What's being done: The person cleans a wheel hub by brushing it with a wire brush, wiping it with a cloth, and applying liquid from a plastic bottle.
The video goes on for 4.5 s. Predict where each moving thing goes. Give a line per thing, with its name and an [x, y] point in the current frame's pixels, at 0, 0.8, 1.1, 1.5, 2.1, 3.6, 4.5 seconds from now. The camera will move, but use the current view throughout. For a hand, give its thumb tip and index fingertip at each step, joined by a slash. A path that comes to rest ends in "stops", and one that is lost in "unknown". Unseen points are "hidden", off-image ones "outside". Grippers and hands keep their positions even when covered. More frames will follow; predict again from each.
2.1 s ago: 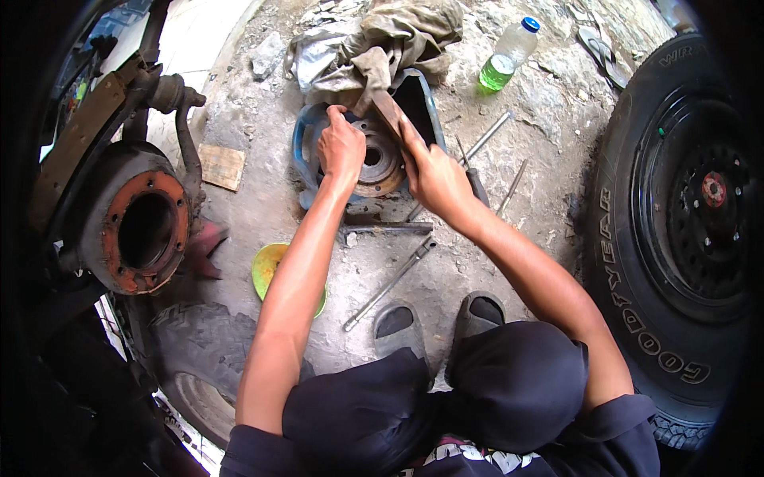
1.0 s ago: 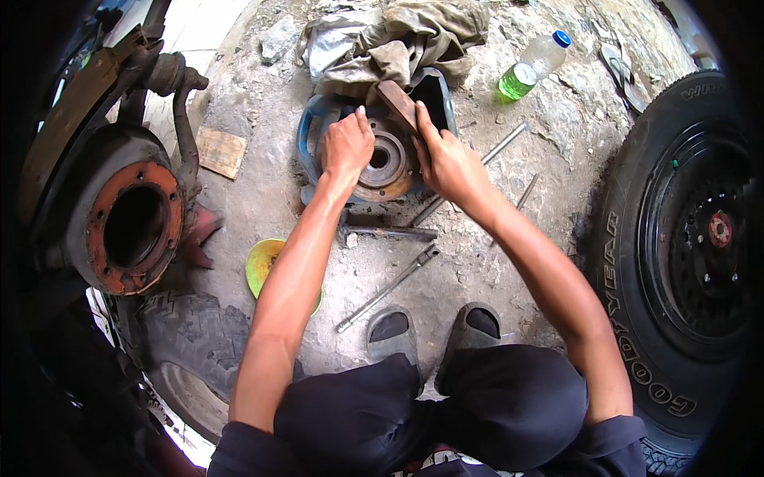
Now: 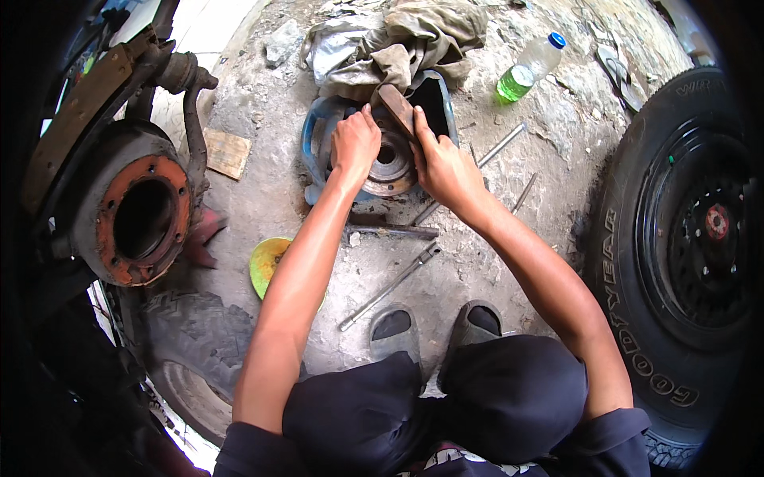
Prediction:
wooden-handled wire brush: [406, 123] [467, 157] [433, 153] [445, 168] [417, 140] [433, 156] [429, 126]
left hand: [369, 108]/[366, 132] [380, 136]/[364, 121] [380, 134]/[361, 122] [396, 136]/[375, 123] [379, 141]/[366, 131] [384, 139]/[372, 126] [388, 142]/[383, 125]
right hand: [421, 159]/[427, 116] [456, 151]/[466, 117] [428, 179]/[431, 137] [438, 197]/[443, 152] [417, 180]/[414, 135] [431, 194]/[434, 147] [425, 153]/[427, 115]

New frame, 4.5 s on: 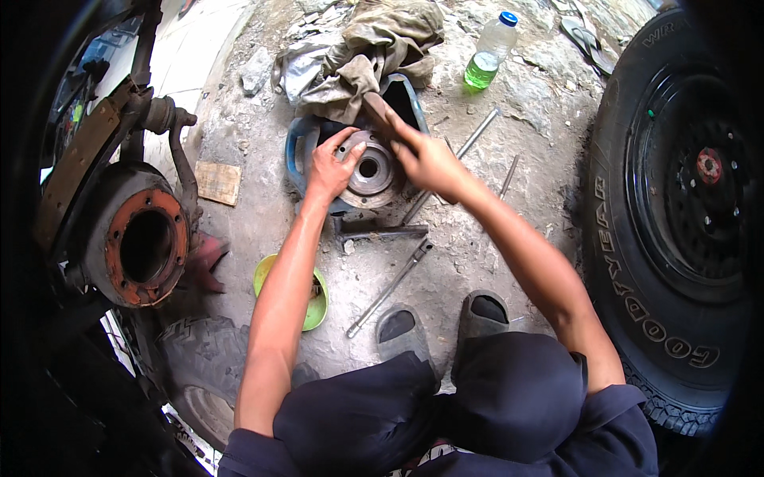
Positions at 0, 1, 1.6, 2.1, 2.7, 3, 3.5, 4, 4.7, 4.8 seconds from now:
wooden-handled wire brush: [390, 125] [394, 162] [396, 160] [444, 160] [495, 156] stops
dirty beige-grey cloth: [362, 60] [362, 60] [362, 60] [362, 60] [362, 60] [353, 63] [357, 73] [363, 87] [367, 71] [365, 76]
left hand: [365, 148]/[358, 133] [337, 127]/[340, 147] [342, 114]/[343, 146] [336, 112]/[335, 136] [377, 183]/[333, 130] [381, 194]/[334, 133] [379, 189]/[334, 137] [379, 188]/[334, 138] [341, 140]/[333, 135] [336, 135]/[330, 138]
right hand: [401, 153]/[397, 116] [416, 196]/[399, 155] [417, 194]/[404, 153] [452, 189]/[455, 146] [389, 111]/[360, 89] [361, 112]/[357, 107] [383, 147]/[361, 133] [416, 182]/[389, 167] [419, 81]/[407, 86] [396, 133]/[388, 125]

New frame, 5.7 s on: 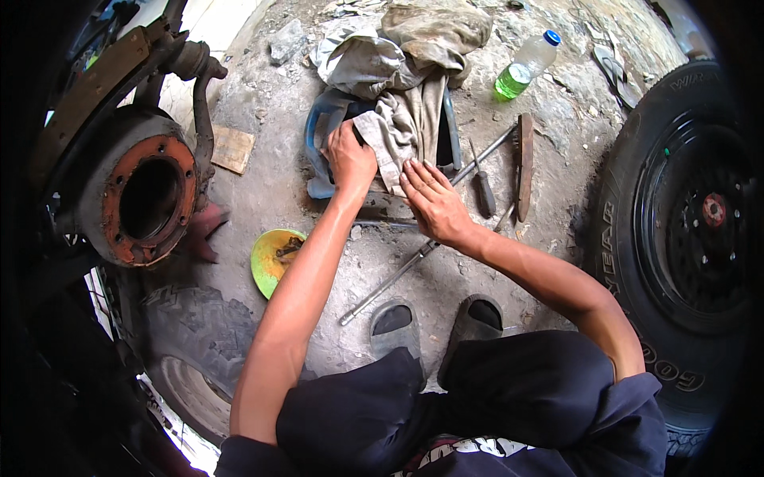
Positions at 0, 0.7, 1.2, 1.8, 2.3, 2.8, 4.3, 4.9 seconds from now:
metal wheel hub spindle: [370, 165] [378, 150] [374, 149] [383, 151] [379, 149] [364, 149] [383, 156] [380, 161]
dirty beige-grey cloth: [403, 81] [407, 67] [408, 72] [406, 62] [406, 62] [408, 75] [405, 55] [402, 59]
left hand: [370, 133]/[356, 121] [366, 124]/[351, 122] [370, 134]/[354, 118] [373, 133]/[351, 125] [365, 135]/[345, 126] [362, 138]/[342, 135] [372, 135]/[367, 118] [371, 136]/[362, 118]
right hand: [411, 199]/[405, 174] [460, 93]/[446, 99] [412, 186]/[408, 161] [446, 123]/[445, 120] [442, 117]/[435, 118] [409, 193]/[404, 169] [404, 134]/[417, 126] [373, 124]/[386, 120]

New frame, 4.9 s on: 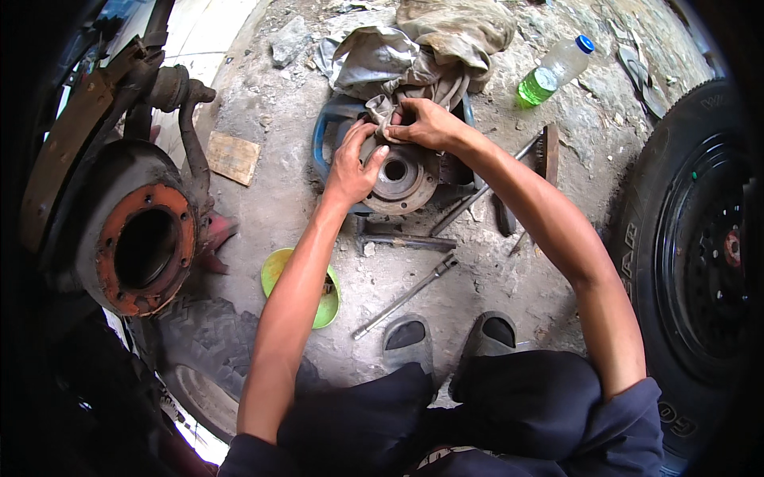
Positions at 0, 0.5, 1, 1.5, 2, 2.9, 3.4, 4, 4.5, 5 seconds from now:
metal wheel hub spindle: [395, 173] [394, 166] [395, 161] [392, 162] [397, 158] [405, 150] [395, 140] [394, 154] [422, 162] [430, 133]
dirty beige-grey cloth: [418, 62] [431, 66] [439, 70] [428, 75] [428, 75] [405, 71] [412, 63] [416, 82] [420, 62] [451, 38]
left hand: [384, 148]/[375, 128] [380, 146]/[372, 130] [380, 143]/[370, 128] [376, 143]/[364, 133] [321, 137]/[330, 137] [322, 153]/[367, 150] [339, 129]/[380, 137] [328, 126]/[363, 120] [388, 144]/[393, 126] [402, 185]/[388, 174]
right hand: [387, 134]/[401, 128] [431, 161]/[435, 147] [513, 81]/[504, 80] [511, 169]/[518, 163] [507, 165]/[540, 134] [373, 156]/[368, 135] [415, 152]/[413, 139] [372, 187]/[371, 178] [474, 74]/[451, 77] [577, 20]/[542, 6]

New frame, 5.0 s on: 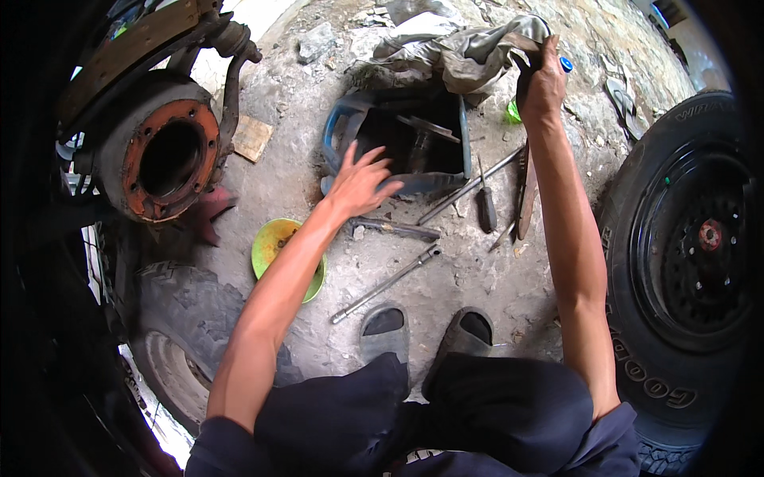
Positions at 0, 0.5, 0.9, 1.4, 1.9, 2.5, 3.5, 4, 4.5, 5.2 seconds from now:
metal wheel hub spindle: [425, 134] [430, 135] [440, 137] [435, 150] [413, 156] [378, 156] [370, 163] [370, 196] [327, 191] [368, 200]
dirty beige-grey cloth: [451, 54] [469, 62] [484, 66] [471, 71] [466, 77] [444, 77] [438, 74] stops
left hand: [396, 175]/[384, 166] [443, 116]/[430, 114] [458, 131]/[436, 121] [456, 146]/[433, 133] [433, 157]/[404, 137] [393, 159]/[369, 133] [335, 152]/[345, 147] [322, 186]/[351, 180] [261, 195]/[313, 167] [310, 181]/[364, 168]
right hand: [553, 40]/[526, 30] [587, 66]/[562, 47] [588, 74]/[564, 59] [573, 76]/[545, 83] [568, 90]/[543, 90] [533, 143]/[528, 157] [389, 162]/[395, 160] [380, 255]/[375, 243] [408, 172]/[399, 167] [515, 106]/[555, 105]

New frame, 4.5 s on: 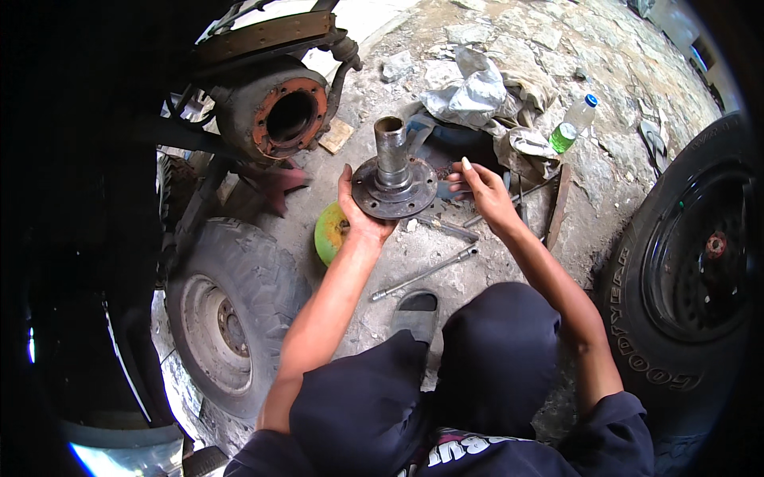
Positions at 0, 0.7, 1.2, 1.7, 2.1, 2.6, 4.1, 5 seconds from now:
metal wheel hub spindle: [394, 176] [424, 194] [421, 176] [445, 159] [449, 165] [454, 163] [449, 161] [444, 159]
plastic bottle with blue cap: [573, 124] [573, 124] [577, 101] [512, 192] [508, 200] [491, 203] [500, 177] [500, 182]
left hand: [344, 166]/[387, 156] [381, 169]/[424, 169] [385, 149]/[425, 154] [411, 141]/[443, 137] [416, 149]/[446, 139] [411, 147]/[449, 141] [416, 149]/[440, 144] [420, 151]/[437, 147]
right hand: [458, 168]/[452, 168] [549, 135]/[584, 138] [564, 100]/[592, 89] [500, 207]/[511, 171] [494, 218]/[510, 183] [472, 207]/[494, 183] [492, 182]/[510, 163] [493, 187]/[508, 167]

